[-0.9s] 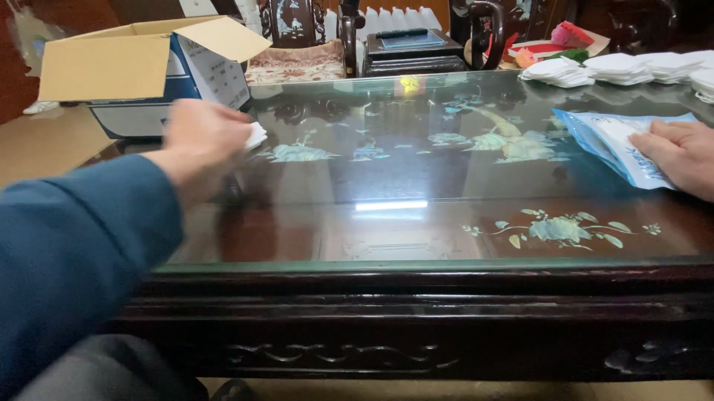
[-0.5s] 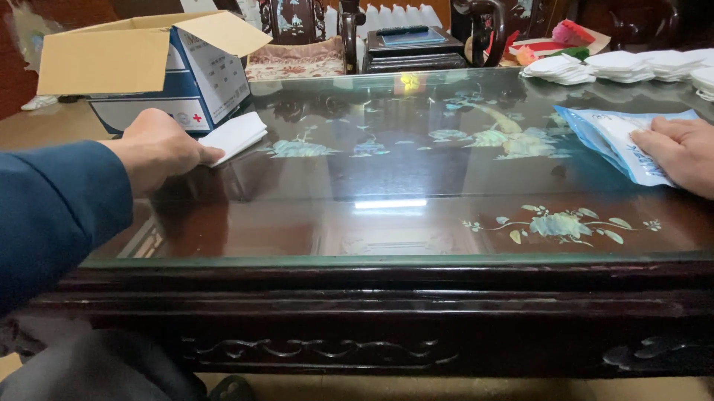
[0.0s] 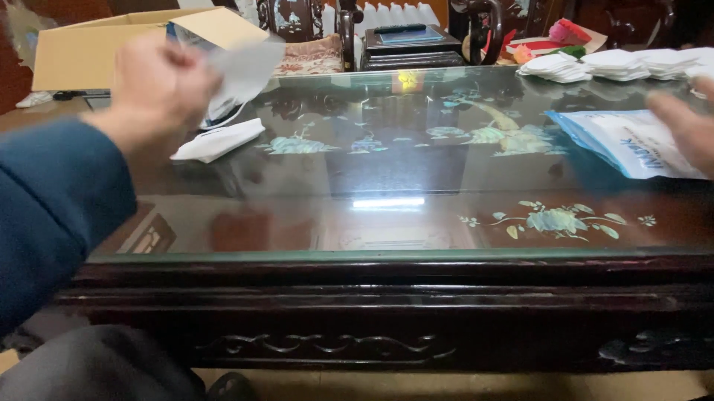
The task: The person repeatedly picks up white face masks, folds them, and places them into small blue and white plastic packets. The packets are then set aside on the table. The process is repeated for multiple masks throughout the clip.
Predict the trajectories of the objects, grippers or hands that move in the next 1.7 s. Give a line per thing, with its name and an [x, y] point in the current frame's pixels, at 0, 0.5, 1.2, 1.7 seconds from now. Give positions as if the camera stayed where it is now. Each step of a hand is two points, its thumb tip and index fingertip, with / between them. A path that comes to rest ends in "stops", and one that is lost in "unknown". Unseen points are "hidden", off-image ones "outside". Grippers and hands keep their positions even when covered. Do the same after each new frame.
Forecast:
white folded face mask: [239, 74] [439, 132] [439, 131] [453, 111]
left hand: [208, 78]/[213, 85] [414, 103]/[419, 113] [428, 136]/[436, 143] [424, 150]/[441, 145]
right hand: [647, 94]/[695, 78] [455, 116]/[448, 127] [451, 126]/[447, 140] [477, 138]/[453, 140]

